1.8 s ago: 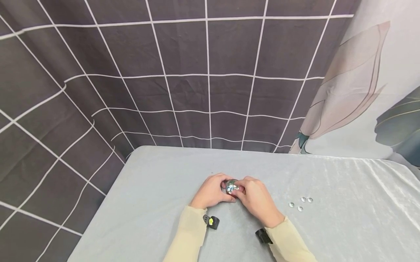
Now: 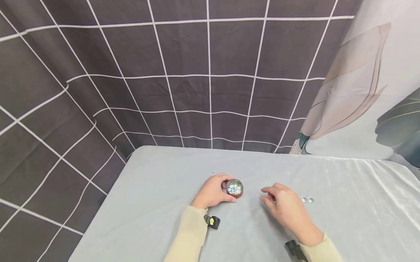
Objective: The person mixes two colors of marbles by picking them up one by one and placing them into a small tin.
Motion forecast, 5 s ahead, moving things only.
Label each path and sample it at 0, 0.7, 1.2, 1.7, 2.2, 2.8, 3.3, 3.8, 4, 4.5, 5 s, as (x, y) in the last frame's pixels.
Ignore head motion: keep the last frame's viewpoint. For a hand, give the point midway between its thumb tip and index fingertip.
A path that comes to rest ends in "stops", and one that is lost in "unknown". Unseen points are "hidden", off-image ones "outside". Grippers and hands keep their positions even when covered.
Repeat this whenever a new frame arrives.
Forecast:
right hand: (265, 196) (277, 201) (286, 204) (297, 208) (302, 211) stops

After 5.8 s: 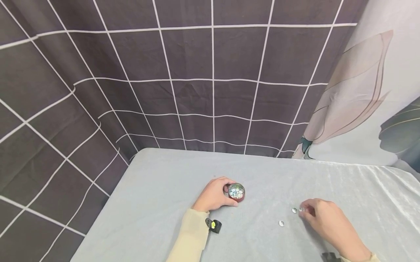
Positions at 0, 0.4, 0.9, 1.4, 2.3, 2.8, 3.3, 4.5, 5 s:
clear glass marble: (301, 210) (298, 208) (293, 207) (286, 203) (273, 200) (267, 197) (260, 196) (246, 193) (242, 194)
right hand: (305, 214) (302, 211) (298, 210) (291, 207) (278, 202) (271, 200) (264, 199) (249, 196) (247, 196)

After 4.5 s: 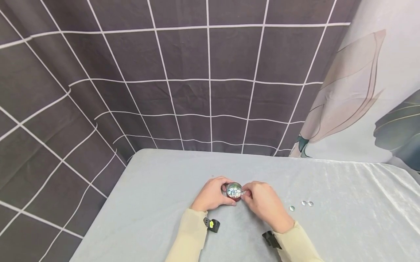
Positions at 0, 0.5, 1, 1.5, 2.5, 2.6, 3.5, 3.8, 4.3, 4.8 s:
right hand: (247, 195) (244, 195) (244, 196) (248, 196) (268, 199) (269, 199) (275, 208) (277, 212) (281, 217) (285, 222)

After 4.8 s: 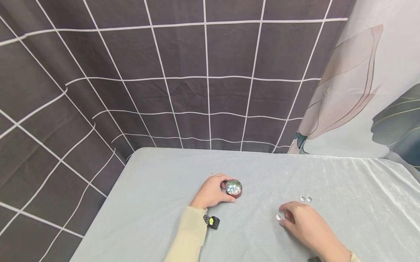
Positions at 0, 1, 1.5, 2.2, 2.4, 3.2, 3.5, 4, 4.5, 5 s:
clear glass marble: (278, 217) (278, 217) (278, 217) (278, 218) (278, 217) (278, 216) (278, 215) (280, 212) (279, 207) (272, 202)
right hand: (283, 219) (282, 222) (282, 222) (281, 222) (281, 222) (281, 221) (281, 219) (283, 215) (281, 210) (275, 204)

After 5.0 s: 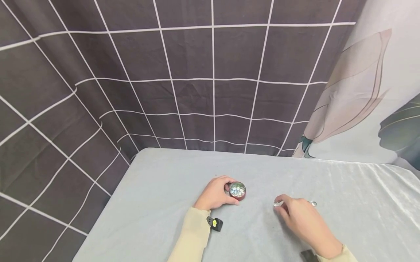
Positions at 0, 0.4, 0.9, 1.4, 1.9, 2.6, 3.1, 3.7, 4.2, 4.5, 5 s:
clear glass marble: (276, 205) (270, 200) (263, 198) (256, 196) (250, 194) (246, 190) (244, 186) (242, 188) hidden hidden hidden
right hand: (279, 207) (273, 202) (265, 200) (259, 198) (253, 196) (248, 192) (247, 188) (245, 189) (245, 189) (248, 190) (257, 192)

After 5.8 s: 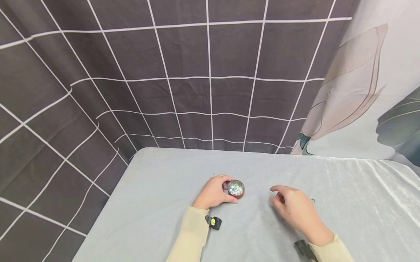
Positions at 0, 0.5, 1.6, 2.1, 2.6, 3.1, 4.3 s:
right hand: (275, 195) (280, 198) (293, 205) (295, 207) stops

